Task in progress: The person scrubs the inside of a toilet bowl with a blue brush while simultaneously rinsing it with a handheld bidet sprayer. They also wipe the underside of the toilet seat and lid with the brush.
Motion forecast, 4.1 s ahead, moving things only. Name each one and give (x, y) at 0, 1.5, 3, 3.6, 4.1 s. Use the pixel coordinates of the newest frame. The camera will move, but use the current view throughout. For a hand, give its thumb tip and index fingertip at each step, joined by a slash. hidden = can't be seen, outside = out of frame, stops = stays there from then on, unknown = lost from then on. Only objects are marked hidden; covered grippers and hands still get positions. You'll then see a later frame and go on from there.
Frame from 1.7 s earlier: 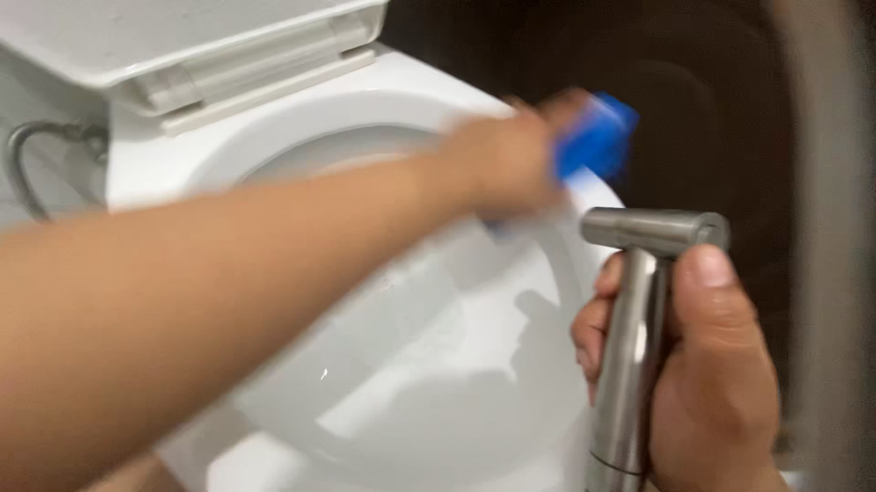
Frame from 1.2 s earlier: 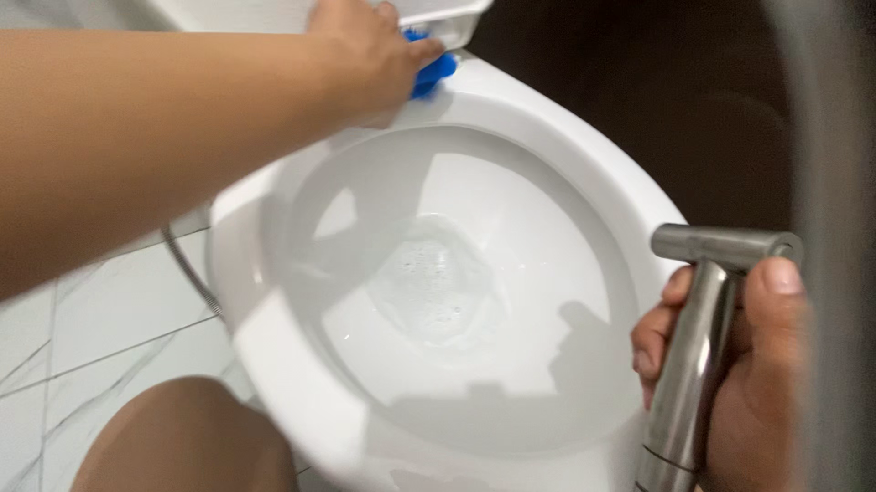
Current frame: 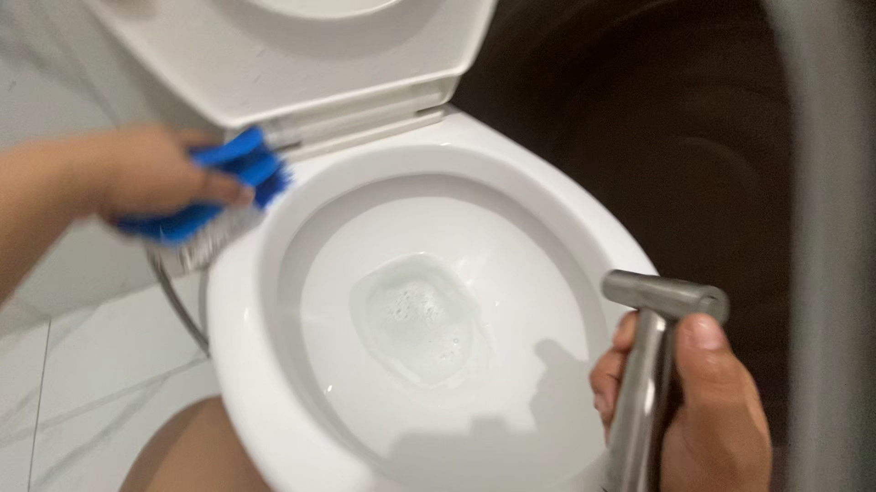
blue scrub brush: (212, 198) (580, 377) (394, 349) (409, 365) (437, 375)
steel handheld bidet sprayer: (641, 383) (664, 390) (652, 391) (624, 387) (671, 367)
left hand: (247, 204)/(218, 153) (623, 381)/(561, 315) (413, 380)/(406, 357) (435, 400)/(412, 367) (453, 408)/(443, 375)
right hand: (697, 311)/(623, 332) (752, 300)/(638, 321) (730, 291)/(632, 321) (678, 290)/(601, 331) (741, 257)/(655, 309)

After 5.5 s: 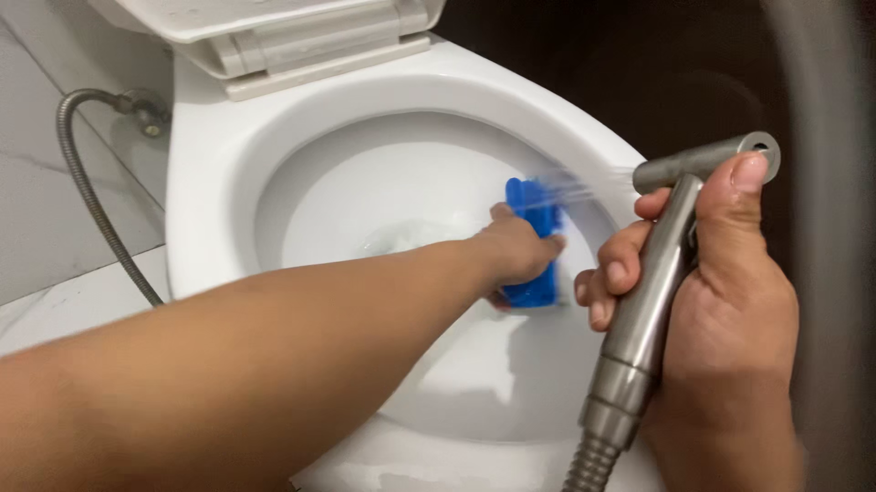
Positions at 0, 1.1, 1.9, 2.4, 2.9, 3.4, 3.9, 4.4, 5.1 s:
blue scrub brush: (532, 249) (504, 381) (358, 209) (420, 384) (399, 164) (360, 367) (424, 231) (424, 243) (436, 255)
steel handheld bidet sprayer: (654, 284) (598, 306) (544, 340) (532, 359) (570, 332) (616, 321) (592, 331) (571, 334) (571, 336)
left hand: (579, 236)/(519, 225) (530, 399)/(512, 372) (312, 261)/(316, 228) (442, 415)/(401, 372) (372, 190)/(374, 164) (414, 389)/(384, 367) (436, 197)/(425, 229) (442, 211)/(437, 245) (455, 221)/(447, 253)
right hand: (770, 172)/(647, 221) (656, 165)/(581, 228) (561, 194)/(492, 296) (514, 221)/(467, 327) (613, 186)/(522, 266) (735, 191)/(595, 245) (664, 197)/(554, 264) (623, 200)/(534, 281) (621, 202)/(535, 277)

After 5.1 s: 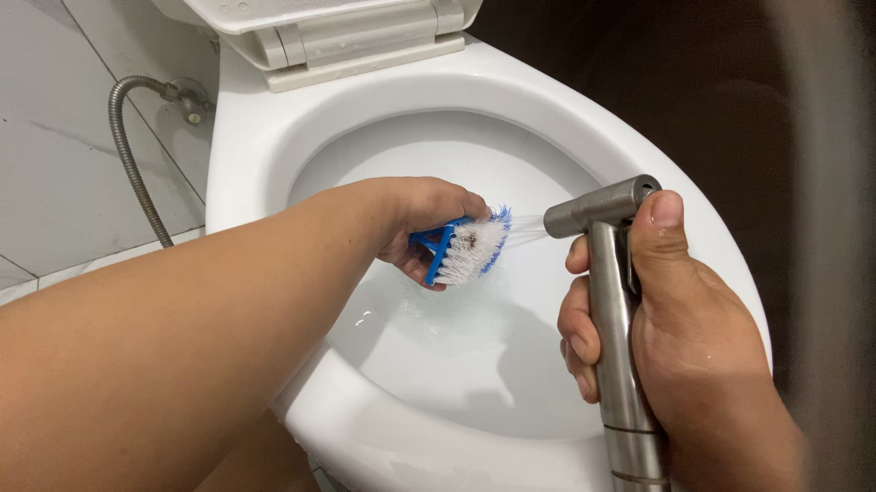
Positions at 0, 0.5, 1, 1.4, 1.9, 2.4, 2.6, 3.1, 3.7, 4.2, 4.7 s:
blue scrub brush: (464, 247) (466, 246) (467, 248) (424, 204) (422, 184) (453, 371) (521, 421) (507, 412) (585, 347) (587, 319) (650, 122)
steel handheld bidet sprayer: (616, 331) (618, 329) (617, 324) (636, 335) (618, 333) (624, 333) (626, 350) (594, 356) (704, 370) (727, 366) (781, 364)
left hand: (484, 213)/(475, 247) (489, 213)/(477, 246) (490, 213)/(476, 250) (440, 165)/(407, 166) (398, 193)/(417, 168) (507, 326)/(496, 308) (575, 444)/(569, 348) (541, 432)/(535, 416) (632, 367)/(560, 270) (623, 333)/(562, 253) (646, 162)/(688, 74)
right hand: (678, 188)/(575, 269) (678, 186)/(574, 270) (686, 186)/(578, 269) (702, 191)/(600, 257) (684, 192)/(582, 258) (702, 194)/(594, 260) (695, 201)/(594, 263) (652, 219)/(568, 282) (849, 251)/(670, 282) outside/(711, 287) outside/(780, 315)

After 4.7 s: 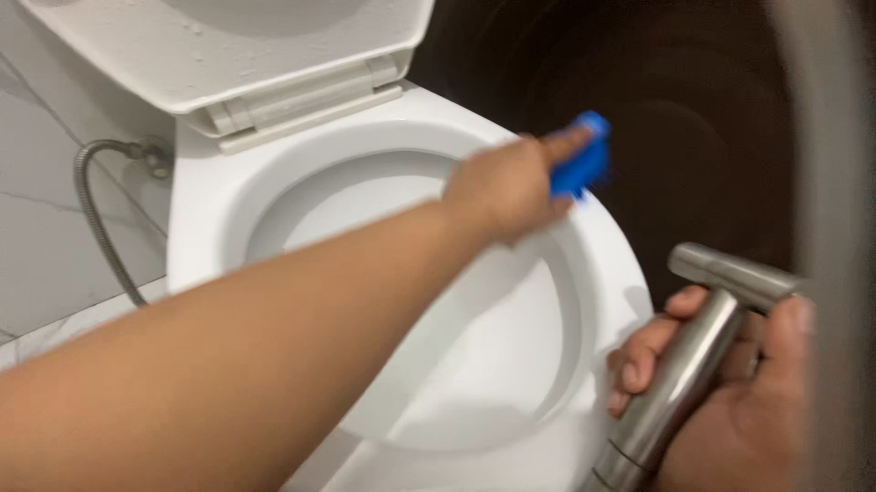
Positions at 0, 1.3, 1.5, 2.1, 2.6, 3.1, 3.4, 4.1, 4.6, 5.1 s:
blue scrub brush: (564, 169) (584, 196) (514, 146) (191, 192) (249, 162) (238, 191) (219, 210) (185, 269) (172, 323) (445, 424)
steel handheld bidet sprayer: (680, 372) (586, 367) (592, 368) (600, 381) (598, 375) (594, 369) (559, 359) (602, 360) (597, 367) (634, 377)
left hand: (563, 204)/(590, 127) (556, 228)/(599, 155) (496, 182)/(537, 110) (203, 248)/(222, 155) (252, 216)/(292, 165) (235, 235)/(252, 164) (232, 251)/(217, 166) (202, 296)/(166, 201) (192, 348)/(150, 250) (414, 449)/(447, 354)
right hand: (799, 322)/(680, 329) (639, 254)/(562, 308) (640, 253)/(567, 307) (643, 275)/(577, 335) (646, 273)/(579, 332) (637, 274)/(579, 322) (593, 267)/(543, 324) (633, 264)/(579, 312) (632, 269)/(574, 322) (677, 276)/(607, 319)

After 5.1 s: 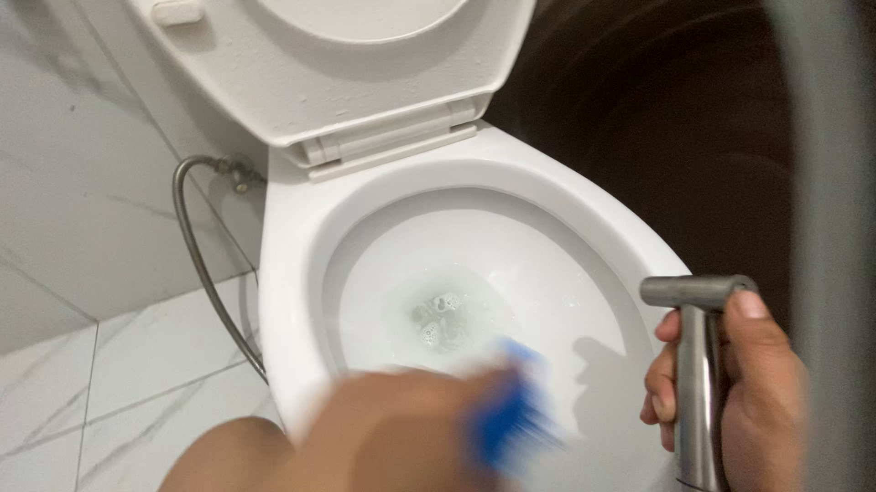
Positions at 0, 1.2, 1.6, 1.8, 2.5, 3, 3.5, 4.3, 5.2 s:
blue scrub brush: (504, 417) (567, 398) (507, 444) (581, 336) (528, 243) (342, 359) (436, 427) (498, 435) (572, 403)
steel handheld bidet sprayer: (698, 385) (673, 374) (681, 377) (673, 372) (661, 354) (670, 363) (672, 365) (679, 369) (677, 372)
left hand: (475, 436)/(505, 351) (613, 381)/(587, 363) (545, 427)/(560, 408) (581, 293)/(545, 288) (509, 228)/(505, 218) (347, 340)/(385, 362) (466, 428)/(482, 428) (496, 423)/(534, 403) (591, 399)/(603, 358)
right hand: (749, 286)/(670, 327) (746, 269)/(644, 303) (760, 274)/(654, 305) (750, 271)/(650, 305) (738, 254)/(640, 290) (749, 257)/(646, 296) (750, 258)/(648, 299) (754, 260)/(653, 298) (743, 258)/(645, 300)

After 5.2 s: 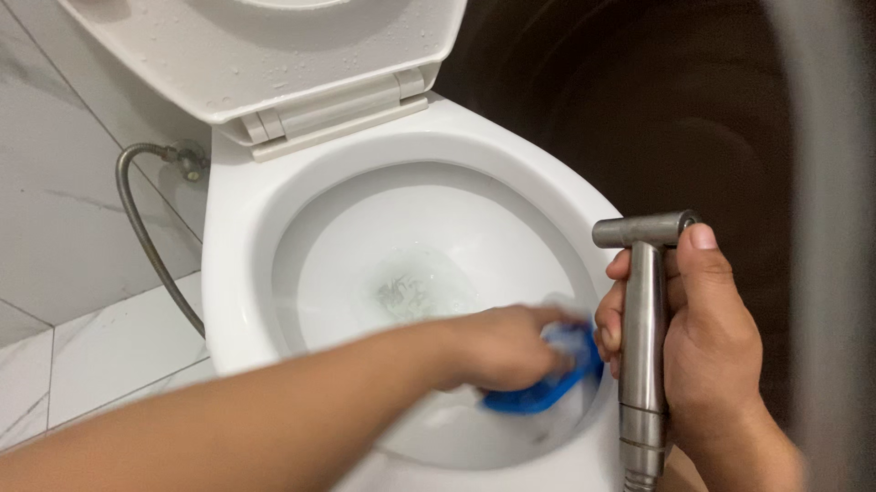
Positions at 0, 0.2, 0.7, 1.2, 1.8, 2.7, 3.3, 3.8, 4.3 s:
blue scrub brush: (550, 376) (549, 384) (563, 378) (462, 295) outside hidden hidden hidden hidden
steel handheld bidet sprayer: (645, 339) (647, 340) (645, 334) (578, 294) hidden hidden hidden hidden hidden
left hand: (567, 371)/(580, 331) (574, 388)/(584, 331) (577, 391)/(596, 346) (475, 285)/(512, 258) outside unknown
right hand: (705, 223)/(614, 271) (712, 222)/(619, 272) (688, 225)/(617, 273) (578, 226)/(535, 256) unknown

